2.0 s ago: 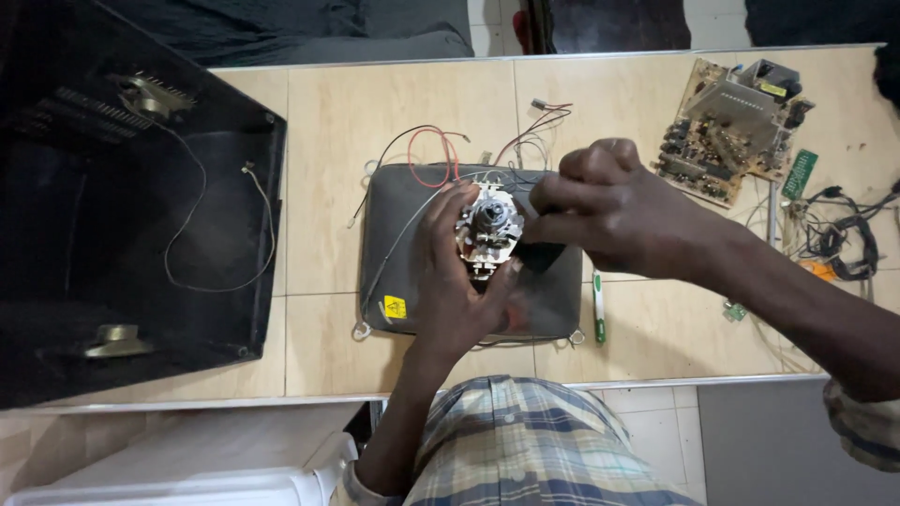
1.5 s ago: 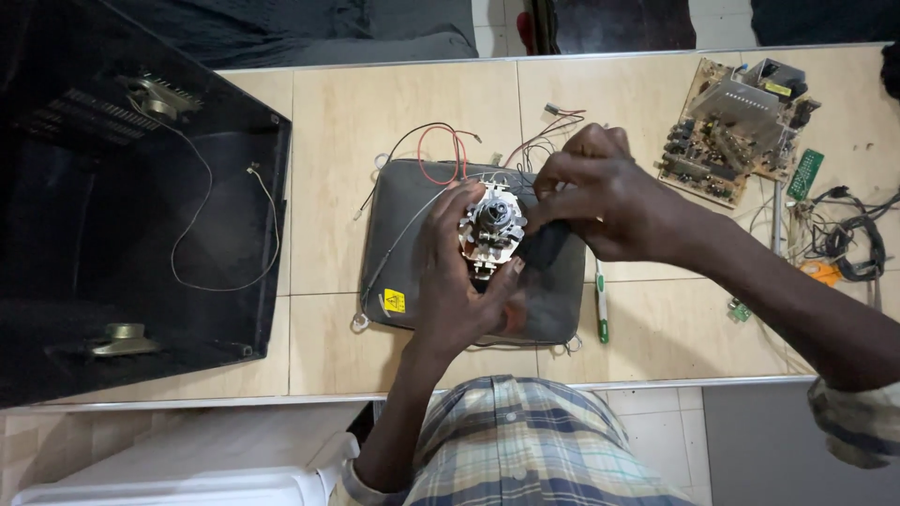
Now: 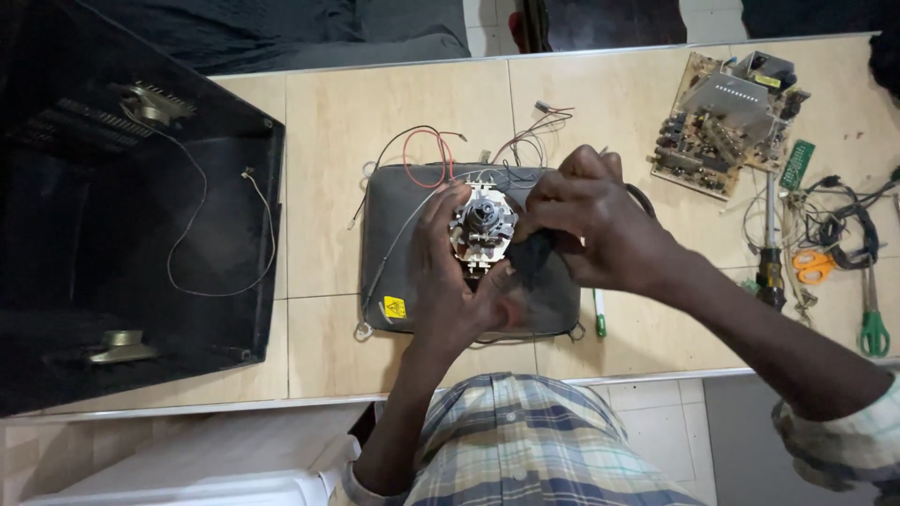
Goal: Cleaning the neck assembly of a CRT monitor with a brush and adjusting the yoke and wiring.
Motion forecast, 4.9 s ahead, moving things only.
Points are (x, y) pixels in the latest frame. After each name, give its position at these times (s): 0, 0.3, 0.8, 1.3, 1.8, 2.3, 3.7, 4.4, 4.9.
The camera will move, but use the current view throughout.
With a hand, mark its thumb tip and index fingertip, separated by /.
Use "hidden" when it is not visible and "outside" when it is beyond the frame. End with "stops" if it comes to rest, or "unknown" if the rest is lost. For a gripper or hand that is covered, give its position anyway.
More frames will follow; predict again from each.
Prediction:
black cloth: (533, 253) (525, 264) (570, 241) (552, 240) (539, 275) (514, 295) (532, 257) (528, 281) (570, 247)
left hand: (510, 260)/(463, 193) (503, 261)/(465, 193) (501, 265)/(459, 188) (506, 268)/(461, 186) (502, 268)/(459, 196) (501, 266)/(459, 198) (509, 281)/(450, 191) (496, 276)/(452, 192) (494, 280)/(442, 199)
right hand: (545, 235)/(524, 238) (549, 270)/(516, 249) (575, 247)/(570, 218) (576, 236)/(549, 221) (548, 282)/(521, 259) (548, 286)/(510, 267) (536, 246)/(541, 230) (515, 281)/(544, 268) (586, 267)/(596, 248)

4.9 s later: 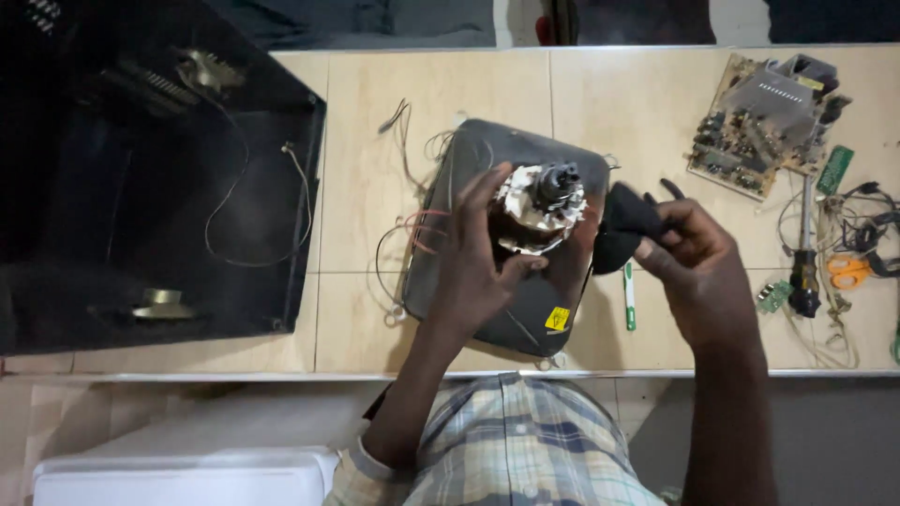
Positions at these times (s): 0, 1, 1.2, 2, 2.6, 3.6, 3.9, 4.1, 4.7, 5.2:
black cloth: (623, 228) (610, 232) (603, 230) (592, 247) (573, 260) (562, 270) (564, 299) (564, 297) (544, 293) (490, 279)
left hand: (543, 257)/(503, 171) (499, 195)/(508, 136) (546, 193)/(570, 151) (575, 207)/(552, 149) (532, 238)/(512, 199) (566, 293)/(559, 268) (558, 275)/(554, 262) (567, 285)/(561, 272) (536, 266)/(523, 267) (460, 238)/(459, 247)
right hand: (639, 247)/(649, 230) (633, 246)/(649, 231) (629, 239)/(643, 226) (618, 260)/(625, 250) (600, 271)/(608, 256) (572, 288)/(567, 278) (562, 302)/(554, 290) (562, 309)/(548, 308) (561, 314)/(557, 337) (662, 300)/(637, 299)

